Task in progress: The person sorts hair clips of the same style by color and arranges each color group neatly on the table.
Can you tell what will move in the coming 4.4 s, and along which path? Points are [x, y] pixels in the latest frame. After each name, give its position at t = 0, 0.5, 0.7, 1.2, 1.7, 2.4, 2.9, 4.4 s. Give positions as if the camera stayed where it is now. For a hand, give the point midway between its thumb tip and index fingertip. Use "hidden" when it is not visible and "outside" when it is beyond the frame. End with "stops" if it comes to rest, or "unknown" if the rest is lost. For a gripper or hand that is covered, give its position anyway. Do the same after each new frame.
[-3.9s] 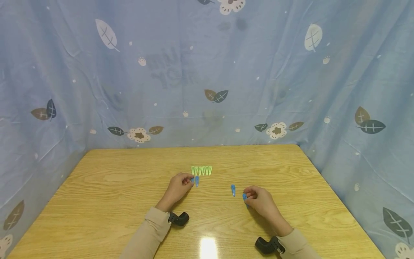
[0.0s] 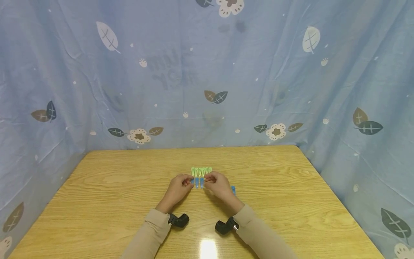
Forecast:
blue snap hair clip: [234, 190] [234, 190] [234, 190] [234, 190] [234, 190] [234, 190] [233, 190] [220, 190]
right hand: [205, 182] [215, 184] [222, 185] [232, 187] [235, 190] [235, 191] [234, 191] [221, 189]

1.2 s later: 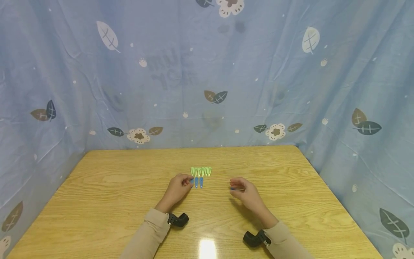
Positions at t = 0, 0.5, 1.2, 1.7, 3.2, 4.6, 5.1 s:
blue snap hair clip: [233, 189] [233, 189] [233, 190] [232, 190] [219, 190] [206, 182] [206, 183]
right hand: [231, 187] [235, 190] [235, 190] [234, 190] [220, 189] [207, 182] [208, 182]

